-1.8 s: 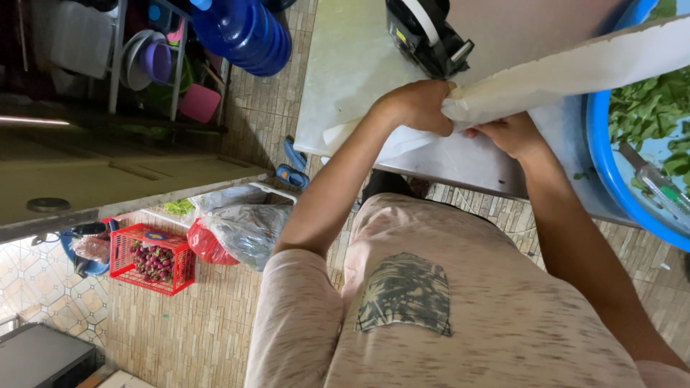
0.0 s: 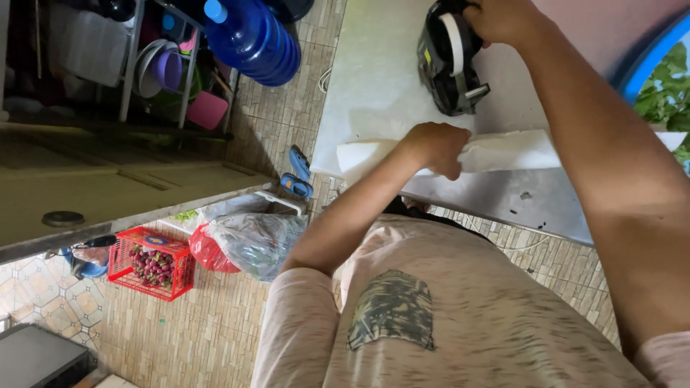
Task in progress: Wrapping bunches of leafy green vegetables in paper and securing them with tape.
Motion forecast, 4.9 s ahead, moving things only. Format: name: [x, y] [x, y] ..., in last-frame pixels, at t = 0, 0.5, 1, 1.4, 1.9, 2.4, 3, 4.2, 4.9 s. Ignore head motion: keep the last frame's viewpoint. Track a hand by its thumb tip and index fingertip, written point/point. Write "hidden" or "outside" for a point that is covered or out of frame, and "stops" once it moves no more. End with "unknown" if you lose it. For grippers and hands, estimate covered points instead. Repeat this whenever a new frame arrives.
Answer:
white paper-wrapped vegetable bundle: [491, 152] [493, 159] [489, 157] [487, 164] [478, 167] [485, 150] [513, 126] [581, 181] [590, 197]
left hand: [452, 175]/[458, 154] [469, 188]/[468, 150] [491, 169]/[470, 148] [480, 177]/[465, 153] [470, 182]/[450, 153] [466, 177]/[455, 144] [524, 155]/[511, 132] [565, 174]/[575, 165] [577, 158]/[587, 140]

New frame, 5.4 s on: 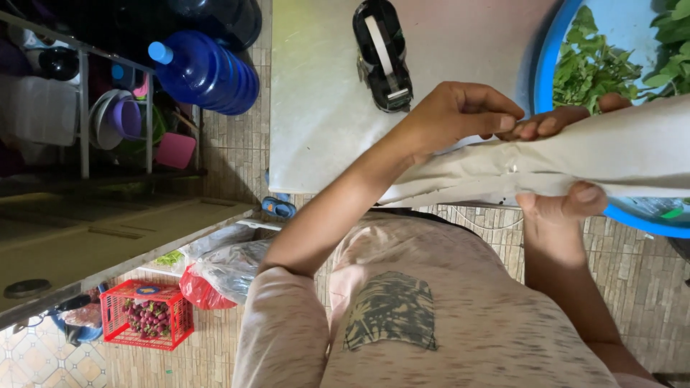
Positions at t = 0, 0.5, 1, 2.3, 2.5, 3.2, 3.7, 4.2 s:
white paper-wrapped vegetable bundle: [528, 165] [521, 179] [515, 153] [502, 162] [485, 136] [438, 147] [449, 156] [462, 136]
left hand: [511, 123]/[519, 110] [511, 130]/[519, 125] [483, 166]/[457, 93] [454, 144]/[487, 139] [491, 192]/[482, 120] [421, 162]/[465, 148] [432, 162]/[476, 157] [465, 167]/[451, 133]
right hand: [578, 190]/[599, 109] [574, 203]/[582, 123] [606, 160]/[596, 80] [574, 165]/[543, 96] [537, 135]/[554, 56] [472, 156]/[480, 106] [475, 148]/[504, 120] [480, 116]/[490, 88]

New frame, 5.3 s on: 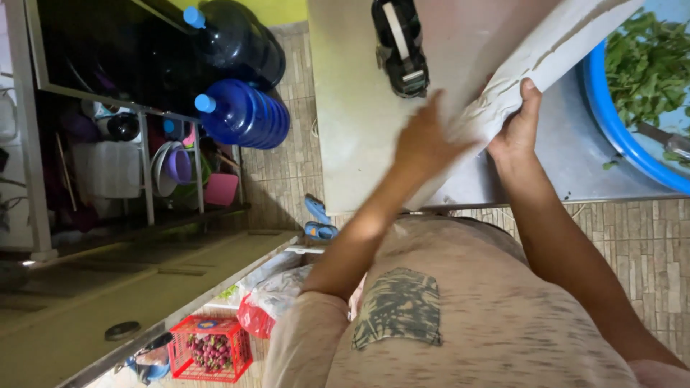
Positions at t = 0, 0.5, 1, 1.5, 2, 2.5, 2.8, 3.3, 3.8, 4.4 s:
white paper-wrapped vegetable bundle: [487, 110] [439, 114] [442, 125] [442, 125] [442, 125] [442, 125] [442, 125] [442, 125] [442, 125] [447, 122]
black tape dispenser: [400, 43] [400, 43] [400, 43] [381, 20] [375, 18] [375, 19] [374, 21] [382, 28] [389, 42] [389, 42]
strip of clear tape: hidden hidden hidden [415, 31] [415, 64] [415, 106] [421, 98] [424, 97] [472, 128] [498, 147]
left hand: [477, 141]/[439, 91] [386, 155]/[394, 115] [410, 124]/[392, 100] [392, 56]/[388, 42] [389, 46]/[382, 31] [388, 42]/[378, 35] [388, 23]/[401, 35] [394, 35]/[395, 40] [445, 52]/[434, 36] [455, 83]/[456, 87]
right hand: [522, 81]/[501, 77] [478, 130]/[472, 140] [405, 89]/[427, 70] [415, 41]/[402, 28] [381, 32]/[401, 40] [458, 170]/[446, 179] [458, 169]/[445, 177] [463, 162]/[451, 172] [519, 193]/[505, 200] [561, 189]/[545, 198]

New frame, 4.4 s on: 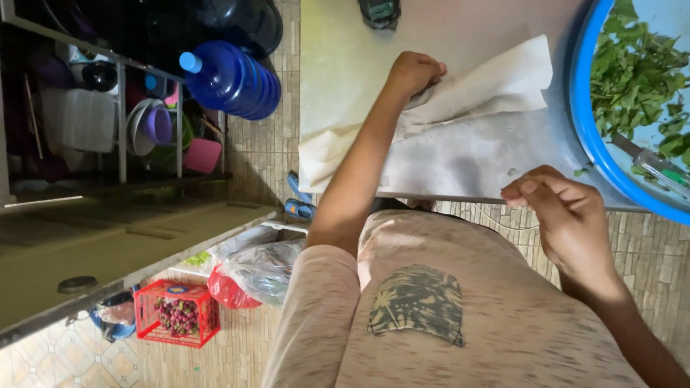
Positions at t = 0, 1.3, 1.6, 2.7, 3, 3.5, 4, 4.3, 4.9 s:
white paper-wrapped vegetable bundle: [431, 108] [429, 112] [426, 108] [423, 97] [422, 93] [430, 86] [449, 102] [491, 169] [522, 206]
strip of clear tape: [474, 138] [483, 159] [476, 154] [465, 130] [464, 127] [460, 122] [463, 113] [514, 156] [548, 203]
left hand: [444, 68]/[444, 73] [454, 116]/[451, 113] [448, 102]/[445, 101] [440, 91]/[437, 80] [442, 84]/[421, 68] [434, 79]/[418, 79] [452, 90]/[448, 100] [488, 168]/[504, 160] [501, 230]/[530, 183]
right hand: [525, 185]/[508, 192] [523, 199]/[506, 206] [512, 195]/[498, 201] [486, 183]/[475, 189] [484, 181]/[475, 186] [480, 179]/[470, 184] [487, 169]/[478, 172] [514, 113]/[501, 113] [600, 154]/[552, 126]

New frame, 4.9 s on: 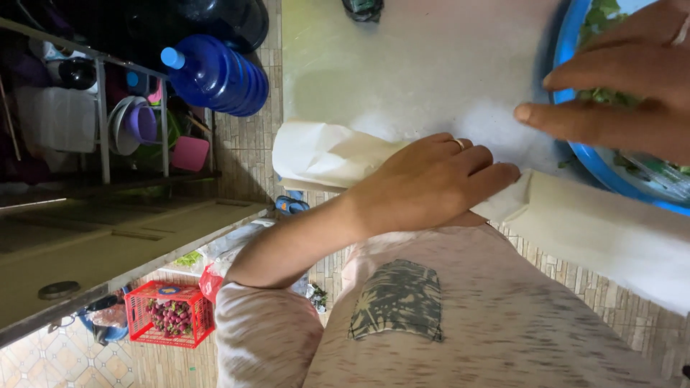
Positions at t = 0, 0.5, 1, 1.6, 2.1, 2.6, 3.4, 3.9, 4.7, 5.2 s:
white paper-wrapped vegetable bundle: [501, 196] [501, 158] [505, 110] [493, 58] [487, 63] [485, 79] [462, 95] [427, 85] [419, 88] [417, 96]
strip of clear tape: [526, 192] [527, 148] [526, 100] [507, 44] [498, 51] [496, 63] [466, 86] [432, 78] hidden hidden
left hand: [481, 221]/[508, 172] [514, 179]/[492, 148] [500, 137]/[494, 89] [495, 77]/[482, 47] [485, 78]/[474, 59] [498, 101]/[471, 81] [467, 110]/[454, 96] [426, 90]/[414, 84] [454, 46]/[457, 30] [451, 58]/[461, 36]
right hand: [577, 141]/[528, 114] [518, 210]/[518, 188] [528, 191]/[505, 142] [526, 102]/[524, 95] [513, 81]/[514, 96] [512, 84]/[520, 105] [560, 45]/[573, 29] [512, 39]/[513, 31] [472, 56]/[476, 37] [496, 64]/[489, 55]

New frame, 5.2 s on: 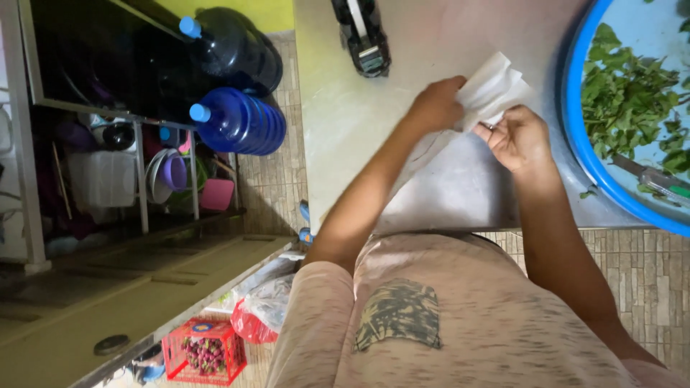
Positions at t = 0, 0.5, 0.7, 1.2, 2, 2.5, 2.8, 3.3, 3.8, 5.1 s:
white paper-wrapped vegetable bundle: [431, 142] [429, 146] [423, 147] [427, 147] [441, 156] [440, 142] [429, 132] [380, 139] [385, 144] [377, 143]
left hand: [461, 108]/[468, 86] [482, 121]/[458, 92] [459, 127]/[456, 118] [460, 118]/[459, 107] [460, 153]/[453, 120] [446, 153]/[452, 124] [428, 151]/[435, 122] [442, 151]/[426, 100] [453, 121]/[459, 118] [376, 64]/[371, 49]
right hand: [505, 110]/[497, 102] [485, 90]/[492, 93] [482, 90]/[489, 95] [479, 106]/[486, 103] [523, 67]/[505, 66] [520, 61]/[510, 72] [513, 75]/[498, 73] [463, 112]/[470, 95] [471, 130]/[466, 111] [367, 38]/[378, 31]

